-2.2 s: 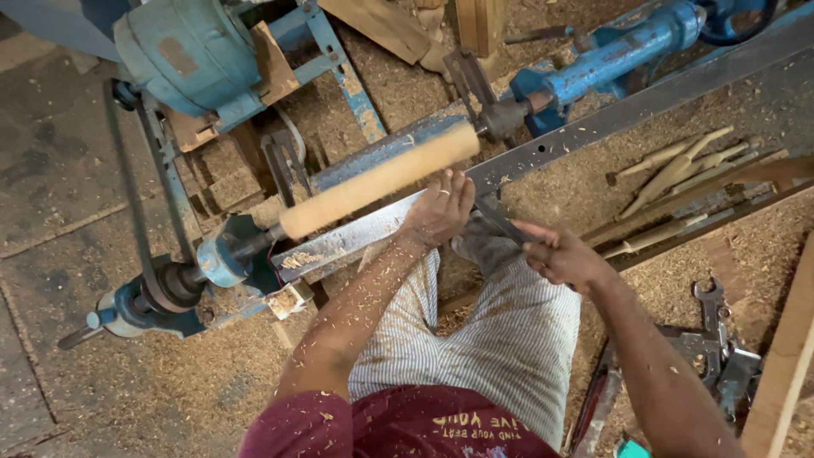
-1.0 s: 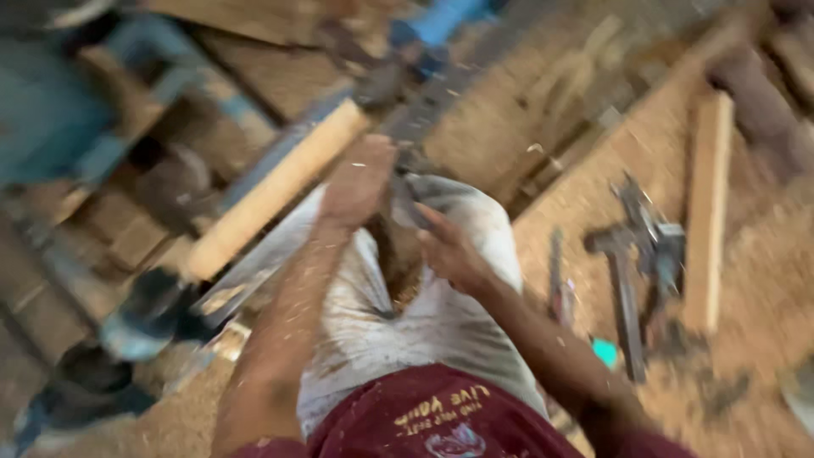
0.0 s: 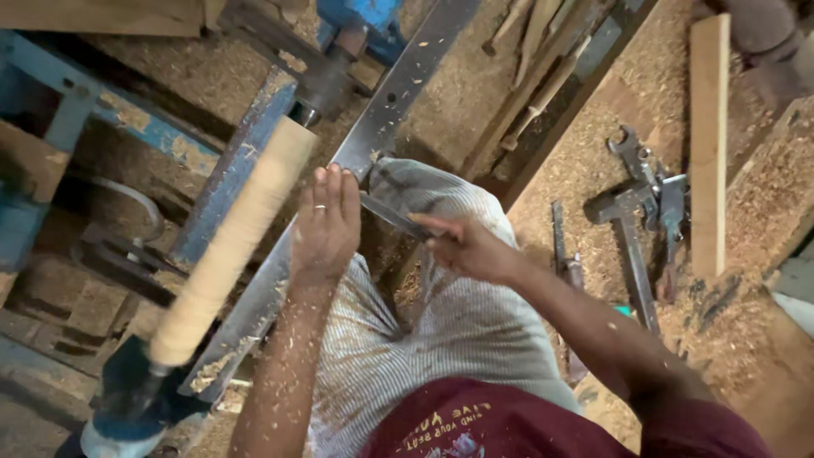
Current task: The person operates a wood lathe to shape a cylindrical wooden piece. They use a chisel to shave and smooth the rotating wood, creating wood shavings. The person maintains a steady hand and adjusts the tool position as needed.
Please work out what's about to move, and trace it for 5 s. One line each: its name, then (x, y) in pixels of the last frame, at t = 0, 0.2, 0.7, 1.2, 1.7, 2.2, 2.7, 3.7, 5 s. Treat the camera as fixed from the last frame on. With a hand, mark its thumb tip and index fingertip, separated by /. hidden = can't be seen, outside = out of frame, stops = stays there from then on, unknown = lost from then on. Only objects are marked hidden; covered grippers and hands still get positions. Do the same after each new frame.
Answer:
flat steel chisel: (388, 214) (382, 220) (393, 206) (390, 185) (425, 184) (429, 185) (432, 172) (396, 258) (420, 184)
left hand: (349, 197)/(343, 172) (349, 197)/(343, 166) (365, 185)/(347, 164) (350, 169)/(348, 142) (391, 157)/(395, 124) (389, 163)/(387, 127) (391, 164)/(386, 127) (412, 261)/(407, 242) (378, 182)/(373, 151)
right hand: (426, 247)/(405, 219) (422, 261)/(407, 229) (436, 248)/(412, 217) (429, 216)/(408, 187) (442, 219)/(434, 187) (454, 214)/(440, 184) (465, 204)/(447, 175) (433, 262)/(417, 246) (454, 199)/(435, 176)

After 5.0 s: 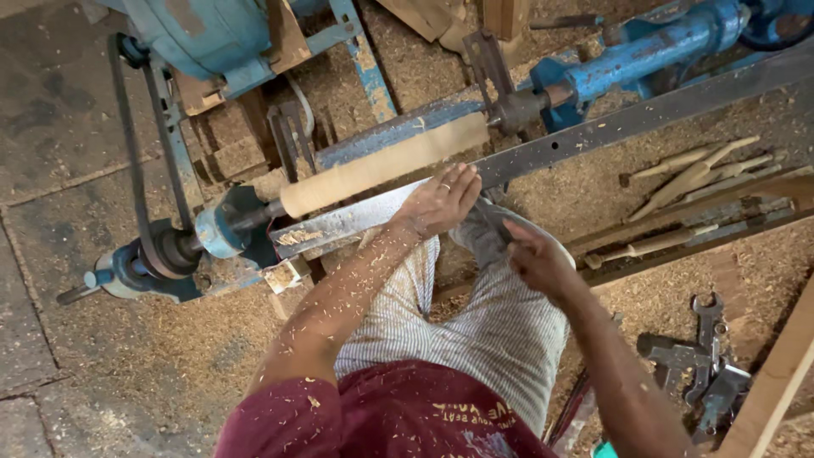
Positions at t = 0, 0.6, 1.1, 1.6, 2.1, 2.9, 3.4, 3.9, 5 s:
flat steel chisel: (493, 221) (484, 227) (495, 218) (482, 223) (502, 214) (487, 215) (489, 213) (475, 222) (465, 229)
left hand: (462, 200)/(476, 175) (461, 198)/(477, 173) (465, 194)/(477, 171) (468, 195)/(486, 168) (473, 192)/(481, 166) (470, 186)/(490, 163) (468, 183)/(491, 157) (439, 208)/(450, 180) (439, 206)/(453, 179)
right hand: (513, 249)/(509, 224) (490, 255)/(489, 228) (509, 248)/(505, 222) (483, 249)/(487, 224) (523, 242)/(507, 219) (489, 245)/(493, 221) (486, 241)/(491, 217) (495, 252)/(489, 228) (478, 259)/(473, 234)

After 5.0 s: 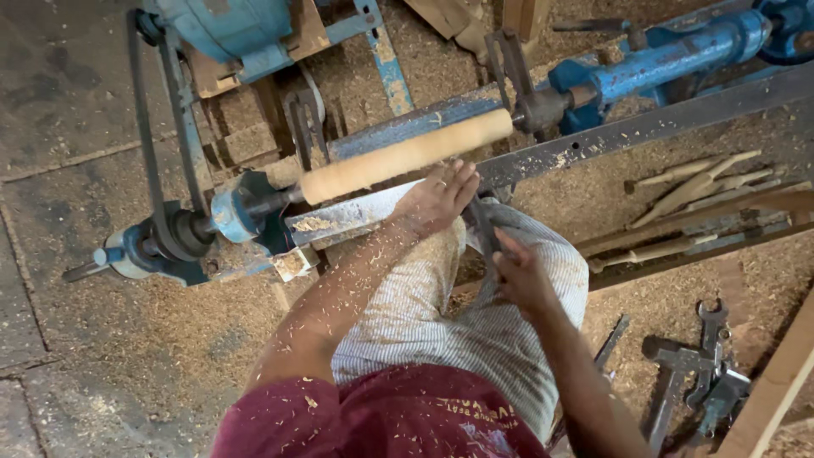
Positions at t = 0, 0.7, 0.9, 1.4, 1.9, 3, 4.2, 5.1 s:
flat steel chisel: (483, 225) (466, 231) (474, 224) (465, 229) (449, 232) (449, 240) (422, 250) (421, 254)
left hand: (458, 201)/(474, 175) (440, 209)/(454, 181) (438, 200)/(448, 176) (443, 206)/(464, 178) (430, 206)/(451, 182) (433, 212)/(453, 186) (395, 223)/(413, 200) (401, 245)/(395, 206)
right hand: (497, 255)/(491, 230) (475, 264)/(476, 236) (495, 256)/(488, 232) (470, 263)/(469, 238) (451, 266)/(452, 240) (448, 273)/(449, 247) (428, 283)/(429, 255) (440, 283)/(436, 257)

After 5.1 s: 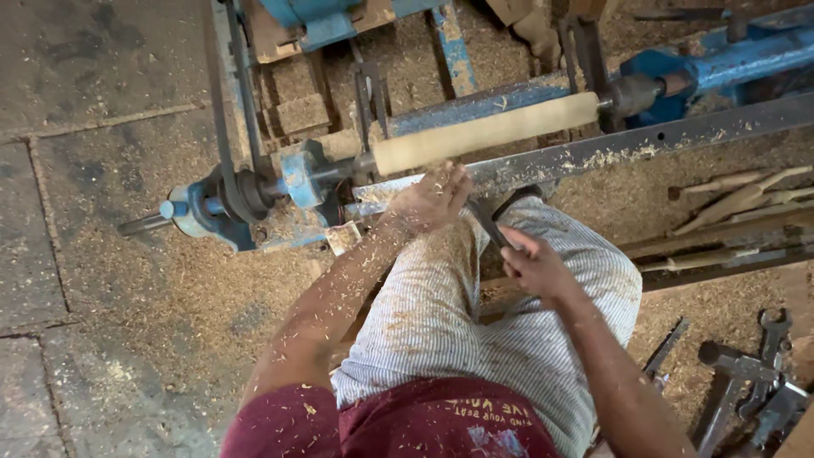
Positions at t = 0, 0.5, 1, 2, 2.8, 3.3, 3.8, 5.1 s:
flat steel chisel: (487, 225) (472, 228) (459, 233) (456, 234) (465, 234) (457, 224) (440, 238) (459, 227)
left hand: (466, 216)/(465, 175) (451, 199)/(472, 174) (439, 197)/(460, 176) (440, 200)/(462, 180) (451, 211)/(445, 182) (430, 202)/(429, 182) (420, 199)/(429, 177) (429, 204)/(430, 185)
right hand: (507, 255)/(500, 230) (476, 262)/(478, 238) (460, 266)/(467, 241) (457, 269)/(464, 243) (476, 267)/(475, 238) (481, 257)/(473, 228) (446, 269)/(451, 244) (483, 253)/(474, 228)

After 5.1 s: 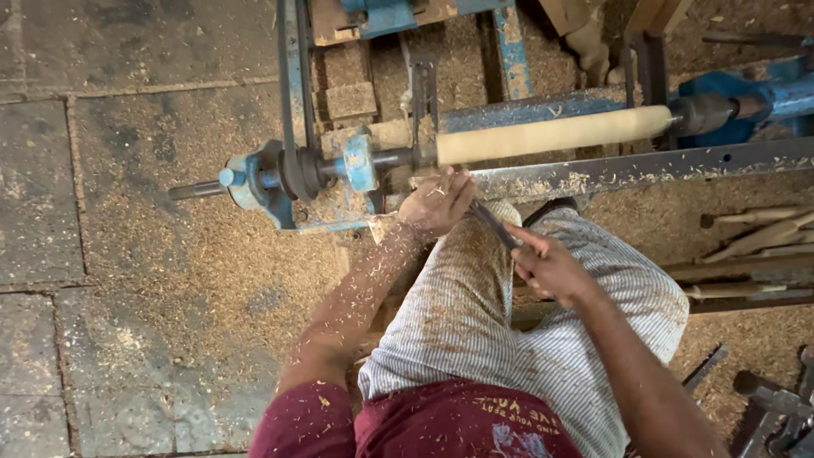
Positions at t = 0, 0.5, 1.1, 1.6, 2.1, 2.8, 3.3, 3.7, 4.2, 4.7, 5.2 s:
flat steel chisel: (493, 225) (491, 225) (473, 233) (490, 224) (482, 231) (489, 233) (495, 228) (477, 232) (496, 227) (495, 229) (481, 234)
left hand: (465, 201)/(468, 181) (468, 202)/(467, 178) (463, 198)/(475, 179) (467, 194)/(465, 176) (466, 200)/(472, 176) (466, 204)/(471, 183) (472, 201)/(476, 179) (477, 195)/(492, 177) (476, 198)/(478, 177) (478, 198)/(479, 178) (469, 201)/(496, 182)
right hand: (517, 253)/(508, 228) (510, 253)/(503, 226) (475, 266)/(484, 240) (510, 251)/(503, 223) (491, 260)/(491, 234) (502, 264)/(502, 238) (509, 258)/(504, 232) (478, 266)/(486, 241) (512, 259)/(507, 232) (509, 258)/(507, 234) (477, 266)/(486, 242)

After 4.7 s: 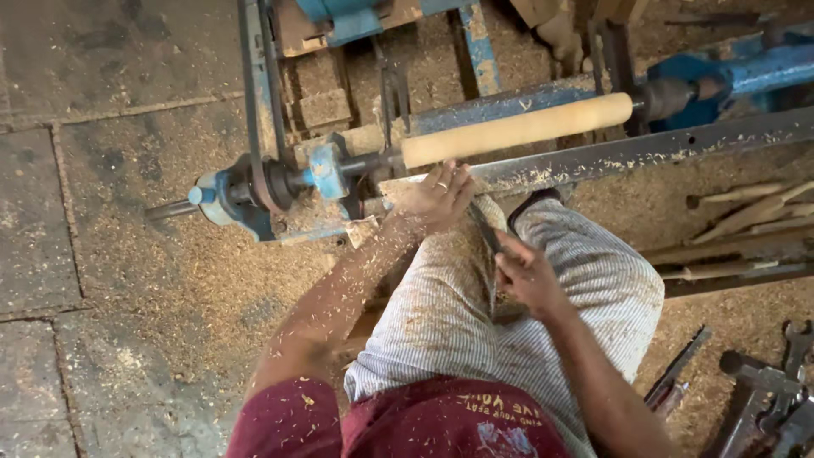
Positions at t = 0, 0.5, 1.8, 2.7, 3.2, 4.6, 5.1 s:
flat steel chisel: (485, 229) (471, 236) (588, 227) (464, 243) (486, 235) (495, 230) (482, 234)
left hand: (466, 199)/(466, 179) (458, 203)/(483, 183) (441, 164)/(435, 146) (449, 213)/(460, 192) (467, 206)/(471, 185) (478, 214)/(484, 182) (471, 202)/(496, 184)
right hand: (500, 258)/(497, 234) (468, 267)/(478, 243) (585, 268)/(589, 240) (469, 277)/(472, 250) (499, 263)/(494, 238) (504, 260)/(504, 237) (480, 264)/(489, 241)

